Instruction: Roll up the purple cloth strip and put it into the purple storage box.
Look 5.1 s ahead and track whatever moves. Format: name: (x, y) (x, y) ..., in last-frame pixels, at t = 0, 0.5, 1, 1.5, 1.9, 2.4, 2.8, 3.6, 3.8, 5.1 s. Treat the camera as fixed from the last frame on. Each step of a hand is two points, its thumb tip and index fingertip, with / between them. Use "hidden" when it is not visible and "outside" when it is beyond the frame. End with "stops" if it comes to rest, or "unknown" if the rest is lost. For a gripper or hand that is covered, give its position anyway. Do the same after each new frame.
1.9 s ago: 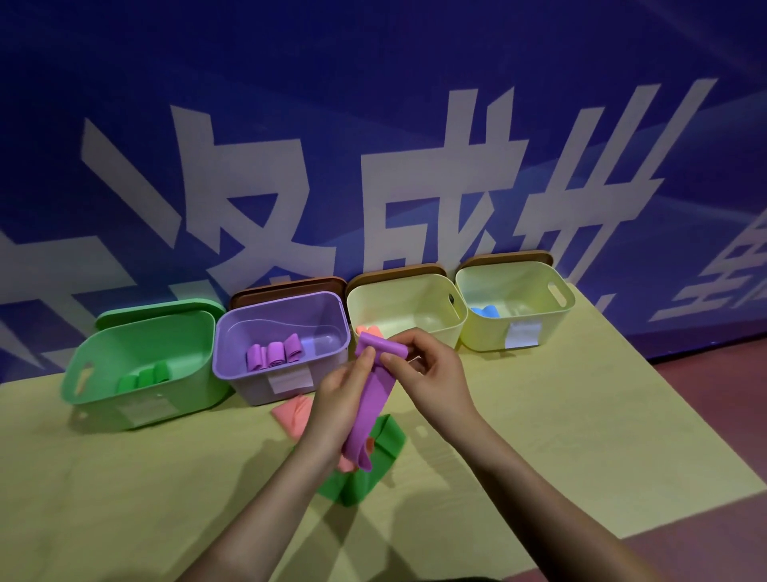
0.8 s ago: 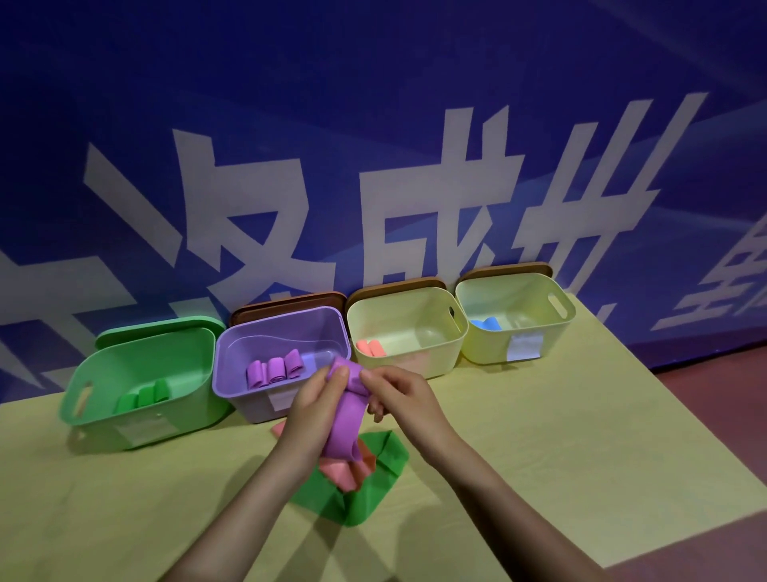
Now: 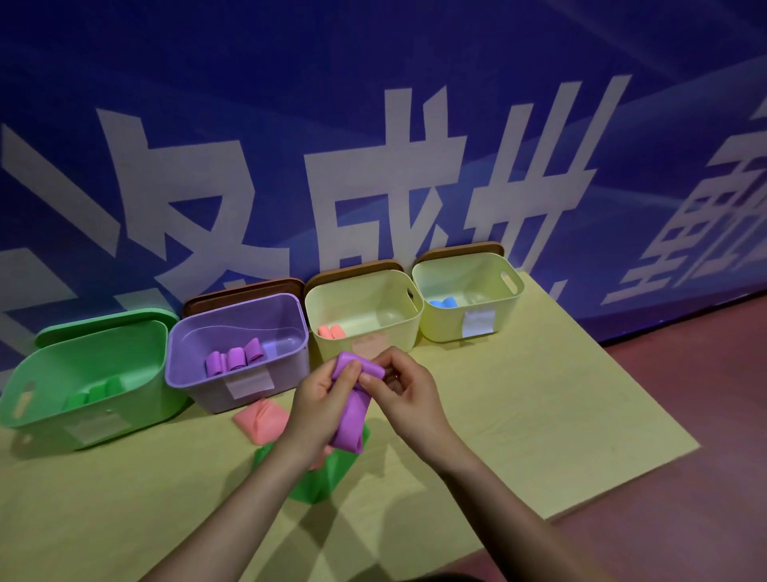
purple cloth strip: (355, 401) (315, 400) (299, 402) (382, 408) (371, 389) (323, 363) (327, 375) (231, 426) (175, 451) (156, 404)
left hand: (357, 363)/(374, 370) (310, 363)/(329, 365) (287, 369)/(321, 378) (374, 398)/(392, 403) (362, 393)/(381, 406) (314, 363)/(330, 360) (318, 377)/(331, 393) (226, 430)/(228, 454) (168, 458)/(165, 482) (165, 407)/(177, 403)
right hand: (360, 376)/(368, 382) (321, 370)/(325, 367) (308, 386)/(294, 372) (391, 395)/(388, 409) (383, 392)/(376, 381) (334, 358)/(335, 355) (336, 367)/(333, 391) (231, 413)/(217, 439) (168, 436)/(170, 469) (157, 383)/(160, 406)

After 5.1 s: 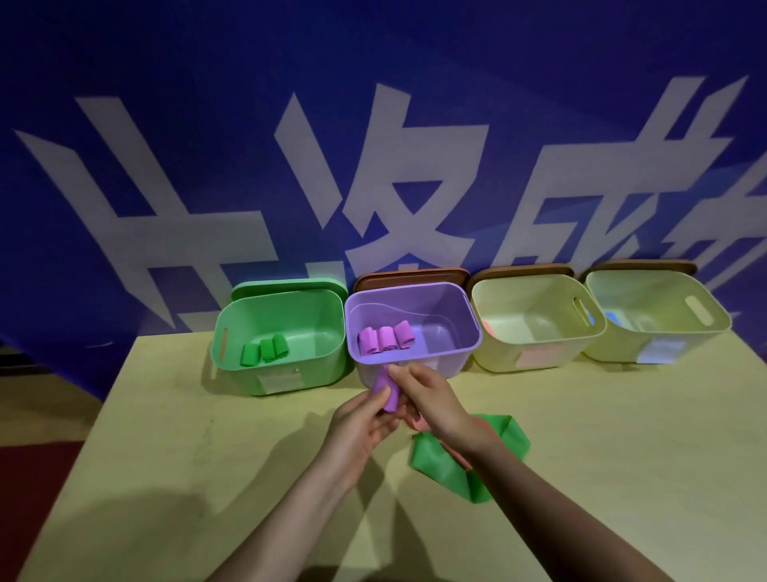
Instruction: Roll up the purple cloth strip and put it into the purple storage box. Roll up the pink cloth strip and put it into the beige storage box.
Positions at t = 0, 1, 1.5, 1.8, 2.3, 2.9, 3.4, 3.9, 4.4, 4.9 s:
purple cloth strip: (386, 388) (426, 332) (418, 333) (417, 335) (418, 338) (420, 331) stops
pink cloth strip: (422, 422) (422, 422) (422, 422) (422, 422) (422, 422) (422, 422) (422, 422) (422, 422) (459, 425) (463, 422)
left hand: (390, 392)/(401, 389) (359, 315)/(360, 303) (356, 323)/(364, 307) (355, 322)/(364, 309) (356, 323)/(366, 309) (355, 319)/(365, 308) (394, 325)/(402, 321) (436, 424)/(442, 422) (458, 447)/(470, 444) (475, 456)/(466, 438)
right hand: (389, 368)/(397, 393) (429, 317)/(430, 324) (416, 324)/(419, 324) (415, 327)/(418, 327) (423, 319)/(428, 327) (426, 309)/(429, 318) (454, 297)/(457, 314) (506, 404)/(499, 404) (493, 427)/(495, 442) (513, 424)/(518, 434)

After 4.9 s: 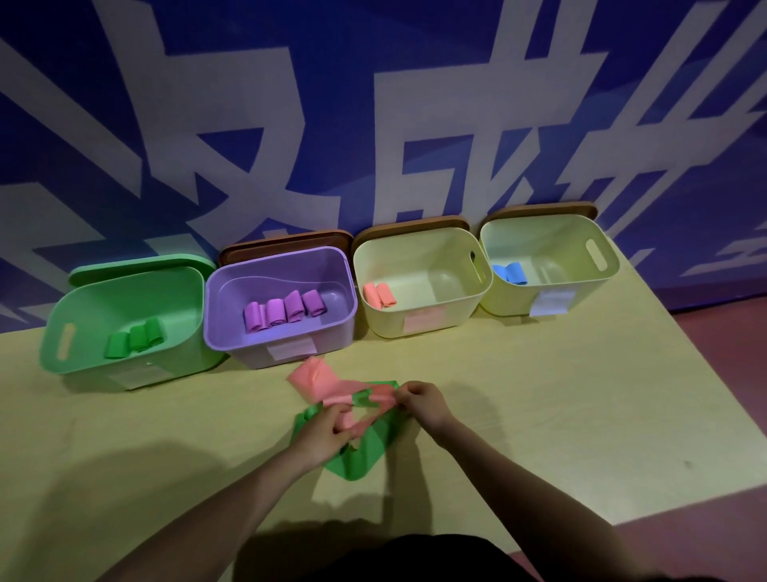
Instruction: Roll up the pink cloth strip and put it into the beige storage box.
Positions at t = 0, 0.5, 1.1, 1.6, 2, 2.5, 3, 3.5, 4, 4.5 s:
pink cloth strip: (348, 396) (376, 382) (427, 371) (498, 395) (442, 360) (444, 356) (477, 349) (441, 364) (397, 388) (419, 375)
left hand: (357, 430)/(353, 411) (364, 408)/(366, 419) (410, 337)/(429, 329) (455, 349)/(465, 346) (444, 360)/(461, 369) (459, 333)/(452, 356) (468, 320)/(484, 334) (452, 340)/(477, 329) (412, 339)/(426, 354) (418, 313)/(434, 325)
right hand: (394, 395)/(395, 406) (405, 350)/(395, 358) (464, 334)/(460, 320) (521, 349)/(503, 368) (487, 298)/(500, 330) (479, 311)/(504, 337) (498, 310)/(513, 336) (473, 333)/(469, 337) (431, 342)/(432, 346) (432, 304)/(430, 309)

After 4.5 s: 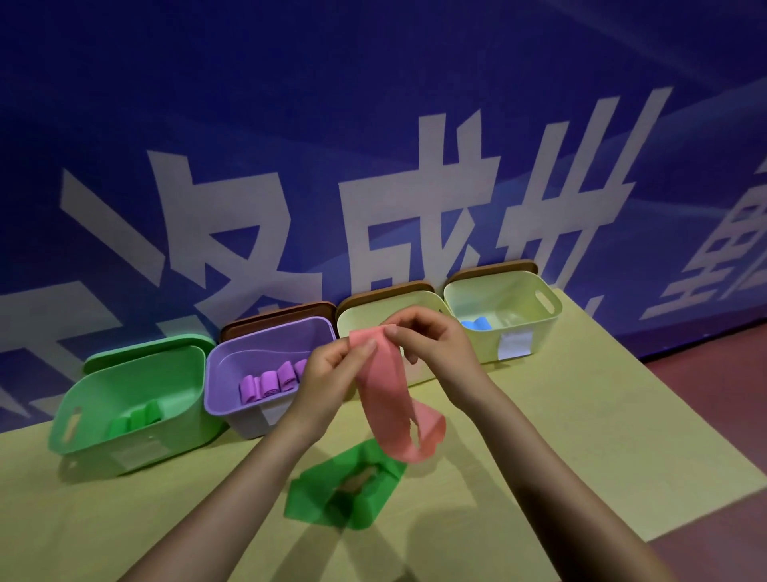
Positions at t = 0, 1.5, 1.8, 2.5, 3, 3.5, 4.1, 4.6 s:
pink cloth strip: (389, 396) (341, 364) (323, 375) (301, 400) (309, 412) (337, 414) (349, 386) (340, 388)
left hand: (378, 337)/(390, 344) (285, 304)/(316, 290) (250, 316)/(280, 299) (222, 329)/(255, 316) (225, 342)/(250, 331) (247, 362)/(271, 349) (251, 352)/(270, 340) (255, 334)/(274, 322)
right hand: (388, 330)/(385, 331) (382, 423)/(389, 434) (377, 414)/(378, 434) (364, 437)/(373, 445) (402, 443)/(399, 452) (436, 442)/(433, 459) (438, 397)/(430, 388) (418, 427)/(396, 409)

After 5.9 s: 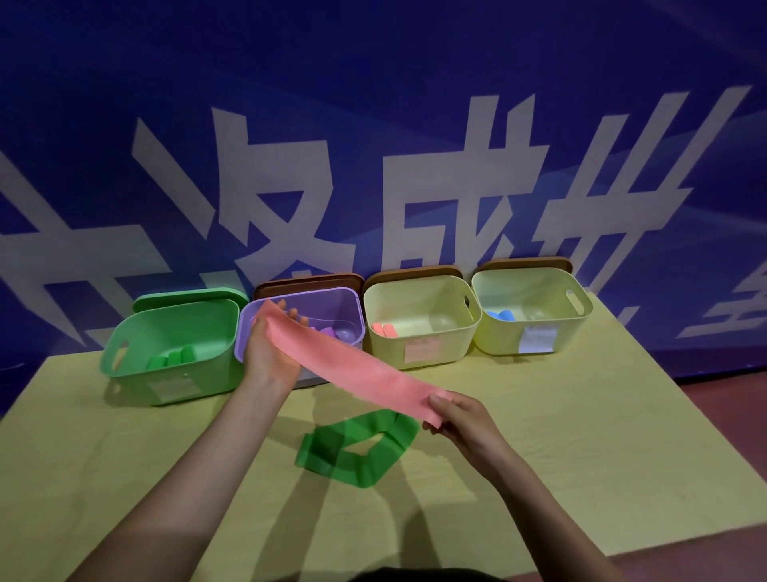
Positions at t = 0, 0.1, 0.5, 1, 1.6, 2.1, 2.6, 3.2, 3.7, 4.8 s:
pink cloth strip: (352, 370) (353, 370) (382, 373) (395, 373) (395, 356) (394, 350) (387, 360) (355, 334) (353, 331) (394, 375)
left hand: (279, 305)/(285, 303) (277, 308)/(284, 304) (323, 305)/(335, 303) (386, 309)/(413, 295) (394, 303)/(406, 306) (370, 294)/(384, 296) (373, 300)/(401, 300) (296, 253)/(310, 248) (298, 254)/(312, 250) (392, 343)/(411, 341)
right hand: (425, 399)/(419, 411) (425, 403)/(422, 414) (456, 420)/(446, 436) (410, 327)/(406, 333) (405, 311)/(410, 329) (390, 312)/(383, 321) (380, 326)/(368, 334) (390, 389)/(395, 399) (422, 386)/(412, 397) (407, 331)/(408, 334)

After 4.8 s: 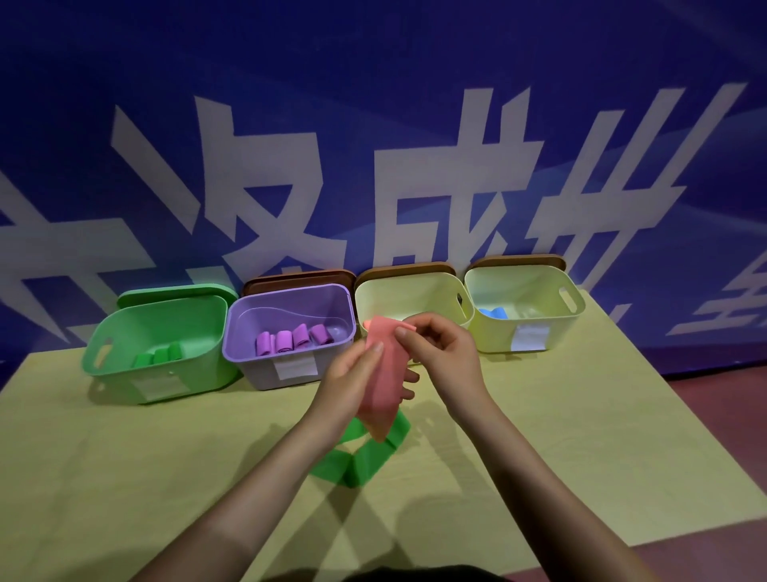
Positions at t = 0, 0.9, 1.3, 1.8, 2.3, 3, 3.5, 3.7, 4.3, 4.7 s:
pink cloth strip: (383, 376) (400, 407) (370, 370) (382, 382) (383, 393) (418, 400) (379, 387) (377, 395) (400, 407) (419, 396)
left hand: (382, 343)/(402, 341) (393, 360)/(415, 362) (363, 333)/(383, 333) (377, 334)/(391, 335) (382, 344)/(396, 346) (414, 358)/(420, 375) (373, 349)/(387, 350) (367, 361)/(383, 362) (401, 366)/(405, 376) (410, 342)/(426, 349)
right hand: (398, 331)/(399, 334) (424, 353)/(410, 338) (376, 334)/(380, 346) (396, 329)/(388, 313) (403, 357)/(388, 343) (423, 373)/(430, 376) (388, 350)/(386, 347) (388, 364)/(384, 360) (405, 373)/(411, 381) (430, 347)/(427, 343)

